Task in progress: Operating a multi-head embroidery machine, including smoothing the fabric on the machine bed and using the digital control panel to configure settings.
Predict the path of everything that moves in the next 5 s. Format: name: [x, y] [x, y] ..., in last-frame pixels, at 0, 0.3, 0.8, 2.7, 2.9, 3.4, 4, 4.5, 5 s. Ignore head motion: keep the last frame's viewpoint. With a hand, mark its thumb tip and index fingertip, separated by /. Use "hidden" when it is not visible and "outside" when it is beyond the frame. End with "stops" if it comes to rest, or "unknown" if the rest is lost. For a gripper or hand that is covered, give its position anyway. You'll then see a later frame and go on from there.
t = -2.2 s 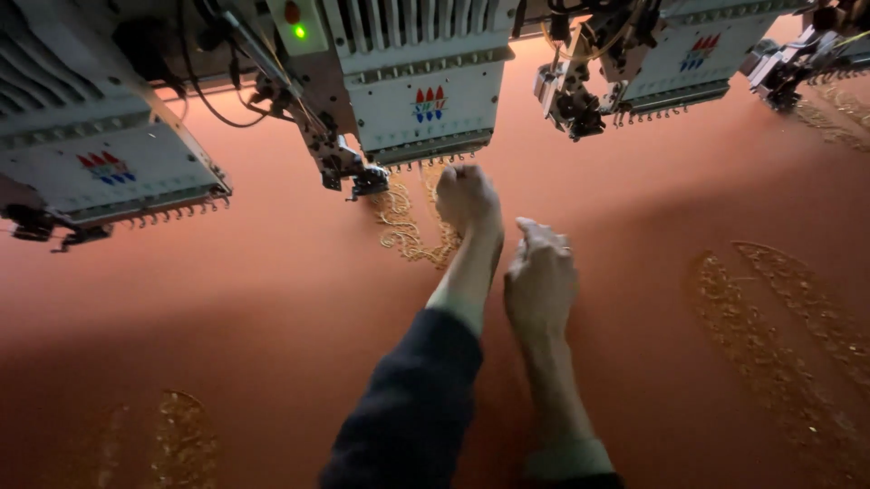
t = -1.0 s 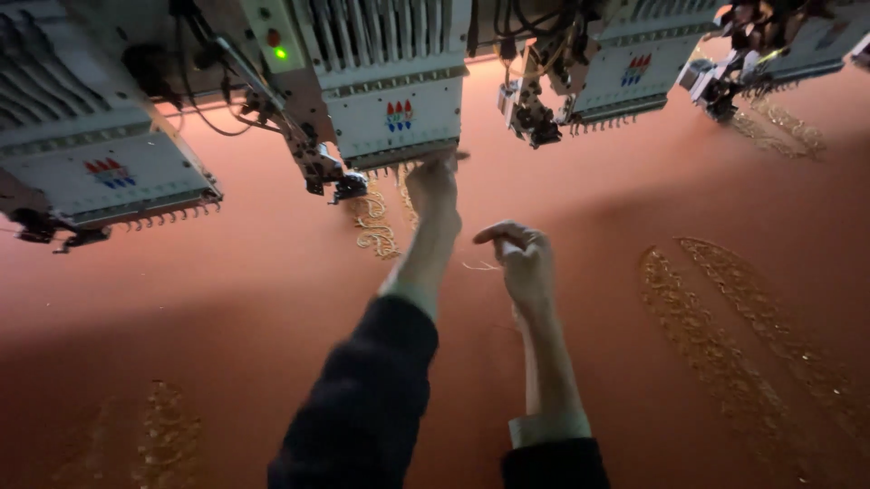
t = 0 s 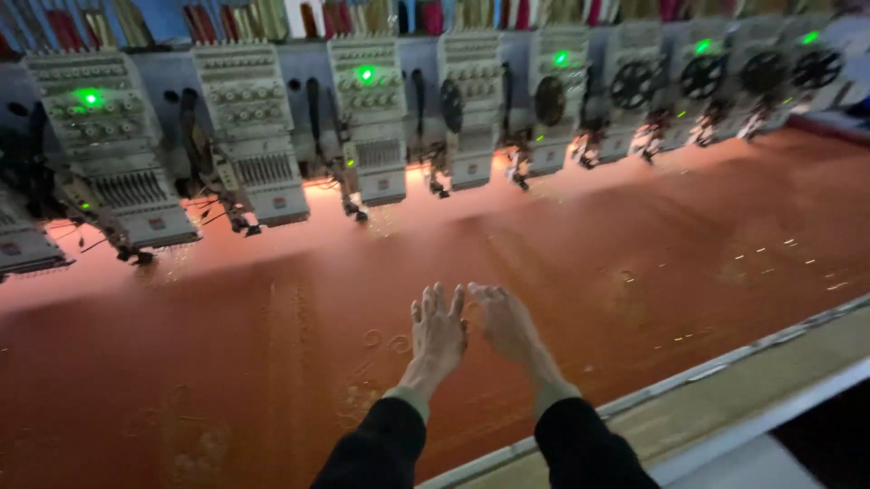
thin gold machine thread: hidden hidden hidden [420, 214] [422, 212] [434, 208] [447, 218] [425, 199] hidden
left hand: [462, 318]/[460, 285] [492, 341]/[479, 312] [543, 326]/[526, 299] [417, 220]/[421, 223] [424, 215]/[428, 212] [435, 216]/[434, 213] [452, 234]/[454, 238] [430, 197]/[427, 197] [456, 248]/[452, 237]
right hand: [484, 306]/[475, 289] [504, 335]/[504, 295] [568, 319]/[561, 284] [466, 248]/[462, 231] [467, 252]/[462, 233] [470, 232]/[465, 227] [462, 245]/[455, 243] [463, 238]/[456, 241] [474, 243]/[465, 240]

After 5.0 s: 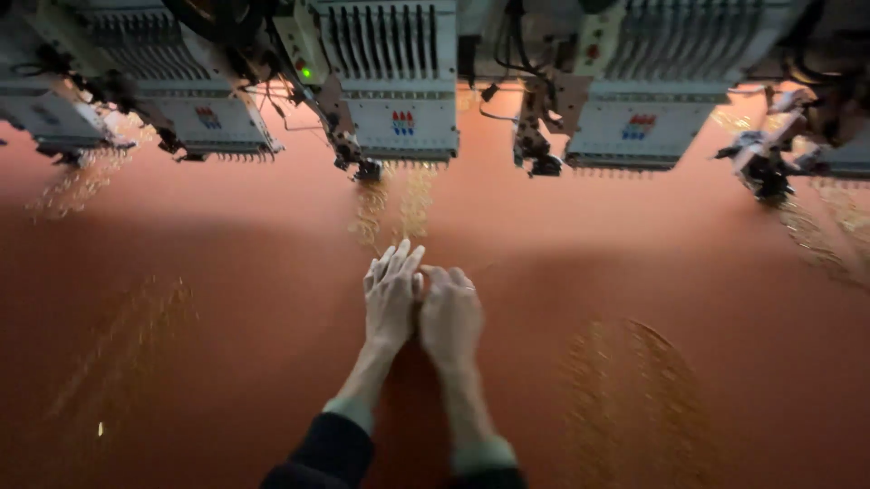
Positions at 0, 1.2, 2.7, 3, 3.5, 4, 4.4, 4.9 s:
left hand: [410, 279]/[417, 252] [432, 233]/[441, 227] [444, 227]/[454, 228] [475, 275]/[487, 266] [667, 286]/[661, 260] [664, 284]/[686, 264] [690, 272]/[695, 268] [684, 268]/[689, 267]
right hand: [435, 291]/[423, 275] [445, 255]/[466, 236] [457, 254]/[467, 235] [520, 289]/[536, 266] [673, 288]/[704, 276] [754, 229]/[779, 221] [785, 189]/[785, 190] [745, 205]/[741, 200]

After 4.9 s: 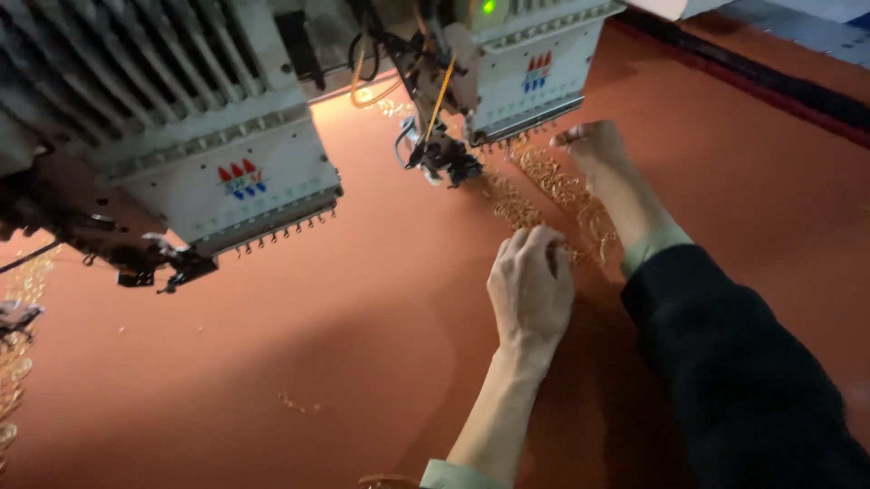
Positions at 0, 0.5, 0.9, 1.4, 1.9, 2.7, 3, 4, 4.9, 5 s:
left hand: [562, 251]/[566, 247] [556, 280]/[573, 270] [579, 264]/[579, 265] [535, 245]/[548, 234] [524, 451]/[527, 395] unknown
right hand: [564, 141]/[559, 137] [604, 77]/[589, 74] [574, 128]/[561, 122] [565, 255]/[557, 228] [535, 473]/[556, 419] unknown

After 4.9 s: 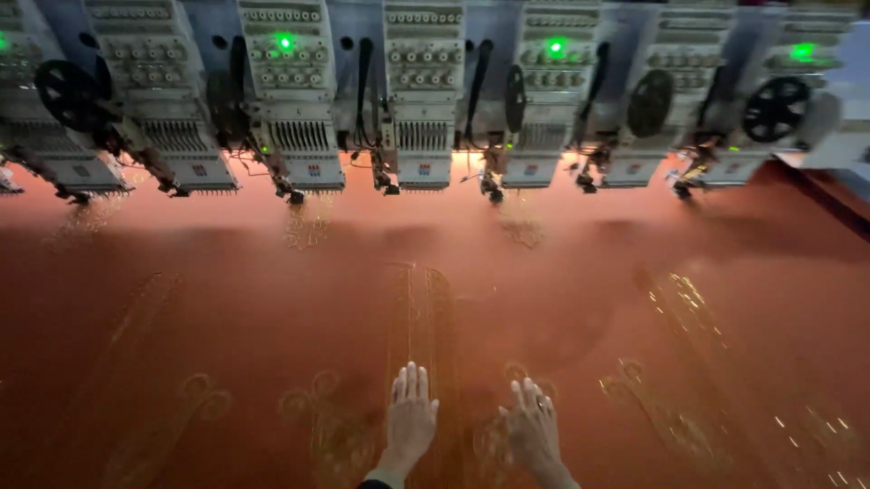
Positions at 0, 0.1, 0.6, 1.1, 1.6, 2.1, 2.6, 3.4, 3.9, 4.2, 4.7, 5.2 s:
loose gold thread scraps: [405, 265] [405, 265] [405, 265] [429, 333] [469, 366] [476, 373] [515, 395] [524, 435] outside outside hidden hidden
left hand: [437, 397]/[422, 364] [431, 380]/[407, 351] [440, 303]/[431, 277] [436, 344]/[437, 329] [453, 402]/[469, 385] [470, 400]/[477, 395] [488, 400]/[495, 378] [522, 434]/[526, 429] outside outside outside [633, 488]/[637, 453]
right hand: [501, 405]/[515, 379] [505, 399]/[520, 372] [487, 321]/[502, 299] [464, 385]/[456, 366] [490, 397]/[498, 360] [479, 394]/[478, 408] [523, 391]/[518, 392] [569, 461]/[564, 481] outside outside outside outside/[682, 470]

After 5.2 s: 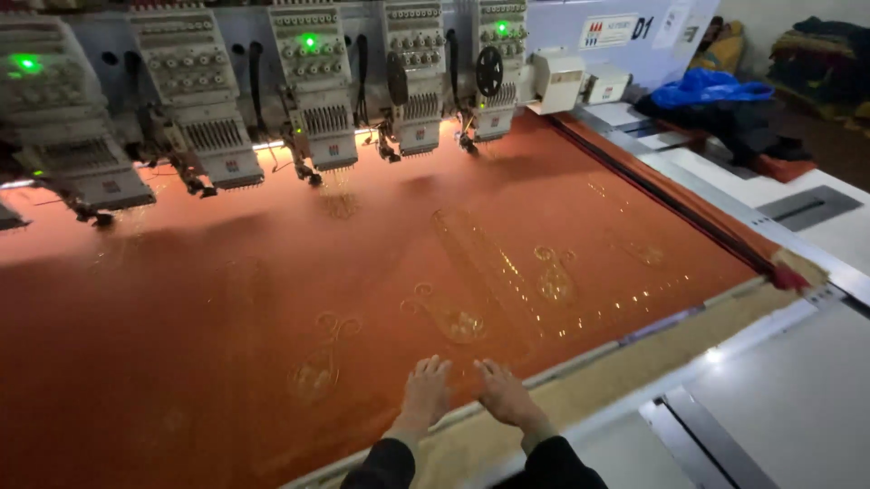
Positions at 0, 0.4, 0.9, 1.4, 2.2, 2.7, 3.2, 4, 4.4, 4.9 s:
loose gold thread strand: hidden hidden [499, 226] [467, 253] [439, 231] [429, 241] [430, 234] [429, 219] [466, 245] [472, 238]
left hand: [447, 383]/[448, 356] [445, 343]/[438, 316] [455, 261]/[445, 239] [467, 247]/[464, 252] [444, 232]/[443, 233] [430, 239]/[429, 244] [433, 246]/[432, 247] [428, 222]/[432, 221] [466, 248]/[467, 242] [473, 241]/[467, 240]
right hand: [477, 393]/[476, 356] [481, 350]/[492, 323] [489, 257]/[505, 242] [471, 248]/[466, 236] [480, 243]/[488, 233] [482, 243]/[488, 236] [484, 243]/[489, 238] [489, 238]/[491, 234] stops

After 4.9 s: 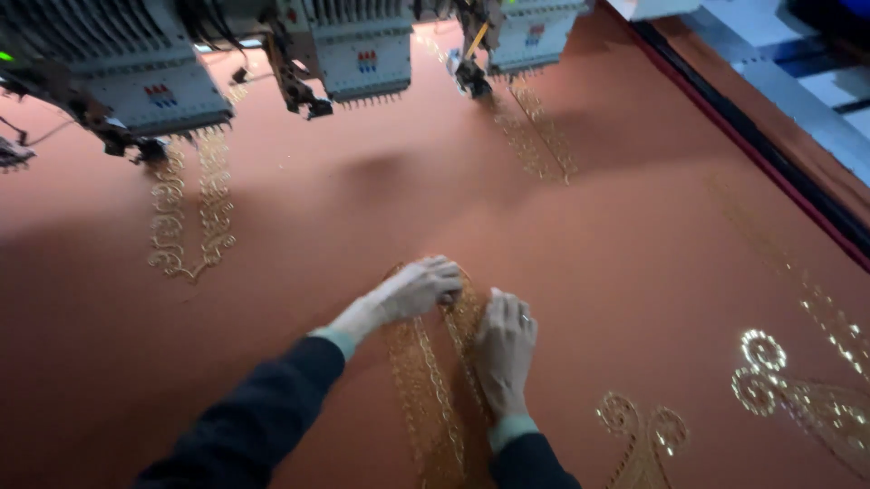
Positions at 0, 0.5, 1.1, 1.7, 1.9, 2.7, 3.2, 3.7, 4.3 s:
loose gold thread strand: [457, 283] [441, 254] [444, 397] outside outside outside hidden hidden hidden
left hand: [457, 299]/[445, 295] [428, 281]/[441, 266] [439, 423]/[442, 427] outside outside unknown
right hand: [491, 305]/[493, 292] [494, 305]/[497, 292] [453, 358]/[445, 337] outside outside outside unknown

